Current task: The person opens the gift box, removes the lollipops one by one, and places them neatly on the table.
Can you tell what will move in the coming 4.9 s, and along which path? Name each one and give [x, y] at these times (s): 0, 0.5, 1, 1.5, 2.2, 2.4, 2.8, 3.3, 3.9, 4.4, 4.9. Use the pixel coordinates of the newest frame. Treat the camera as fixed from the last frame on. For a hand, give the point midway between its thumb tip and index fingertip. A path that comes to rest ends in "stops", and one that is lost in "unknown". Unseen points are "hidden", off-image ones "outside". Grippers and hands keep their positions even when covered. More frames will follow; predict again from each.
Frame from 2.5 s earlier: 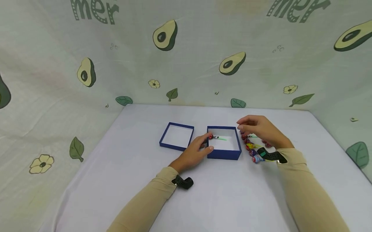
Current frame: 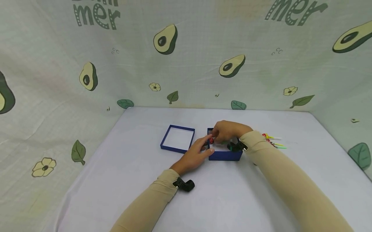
red lollipop with green stick: [213, 140] [213, 140] [213, 140] [213, 140] [215, 143] [215, 142] [219, 138] [223, 129] [224, 125] [233, 125] [241, 124]
right hand: [216, 142] [214, 145] [214, 145] [214, 143] [214, 144] [216, 143] [220, 136] [223, 127] [225, 123] [233, 123] [242, 122]

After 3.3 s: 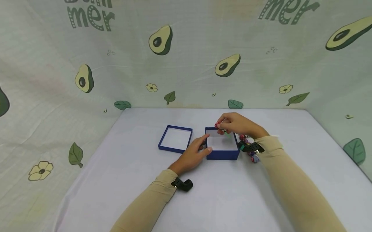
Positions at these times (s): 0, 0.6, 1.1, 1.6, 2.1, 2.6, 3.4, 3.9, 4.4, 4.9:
red lollipop with green stick: [220, 128] [221, 125] [229, 124] [237, 123] [248, 125] [259, 132] [264, 138] [267, 142] [272, 147] [272, 152]
right hand: [219, 126] [222, 122] [230, 122] [238, 121] [249, 124] [260, 131] [268, 137] [270, 143] [275, 148] [275, 152]

